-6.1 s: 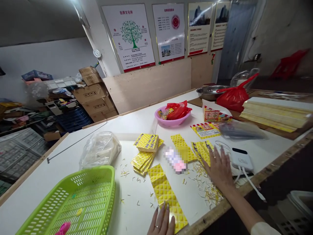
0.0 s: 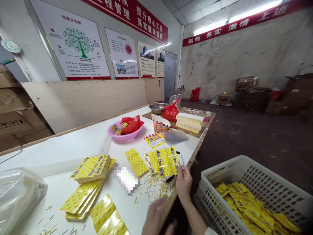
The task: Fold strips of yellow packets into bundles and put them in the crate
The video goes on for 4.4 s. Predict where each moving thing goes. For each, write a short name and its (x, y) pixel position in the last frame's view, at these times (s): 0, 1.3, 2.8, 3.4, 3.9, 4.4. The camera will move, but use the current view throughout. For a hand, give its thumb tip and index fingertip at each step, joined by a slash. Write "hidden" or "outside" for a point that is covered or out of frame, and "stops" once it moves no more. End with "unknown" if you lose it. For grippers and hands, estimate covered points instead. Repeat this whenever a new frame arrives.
yellow packet strip with blue print and white back: (164, 161) hidden (141, 212) (119, 221) (118, 225) (105, 231)
long yellow diamond-patterned packet strip: (110, 220) (110, 220) (110, 220) outside outside outside
left hand: (163, 214)/(160, 192) (150, 214)/(151, 192) (103, 213)/(101, 213) (106, 206)/(103, 202) (101, 207)/(105, 207) (100, 211)/(105, 211)
right hand: (179, 166)/(176, 170) (161, 216)/(156, 194) (138, 204)/(142, 205) (113, 213)/(118, 210) (112, 211)/(116, 208) (100, 215)/(106, 215)

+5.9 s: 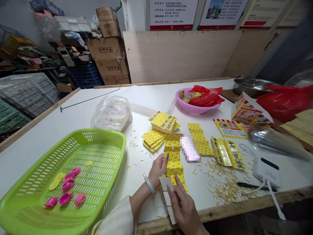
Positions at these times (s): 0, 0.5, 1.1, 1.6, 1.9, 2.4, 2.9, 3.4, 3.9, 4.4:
yellow packet strip with blue print and white back: (169, 198) (185, 172) (186, 168) stops
long yellow diamond-patterned packet strip: (174, 162) (167, 165) (165, 167) (165, 167) (165, 167) (166, 167) (170, 162) (168, 163) (169, 162) (167, 158)
left hand: (167, 156)/(166, 163) (162, 156)/(163, 163) (162, 159)/(162, 161) (162, 159)/(162, 161) (162, 159)/(162, 162) (162, 159)/(162, 163) (170, 161)/(159, 151) (168, 165)/(167, 163) (168, 162)/(165, 156) (167, 164)/(163, 153)
right hand: (171, 195)/(164, 194) (188, 169)/(187, 174) (189, 167)/(186, 169) stops

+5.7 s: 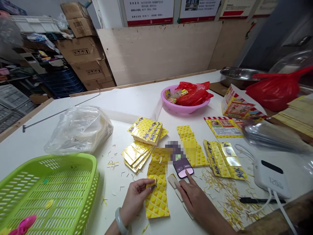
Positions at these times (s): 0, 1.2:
long yellow diamond-patterned packet strip: (158, 182) (163, 186)
left hand: (155, 187)/(155, 182) (163, 197)/(161, 178)

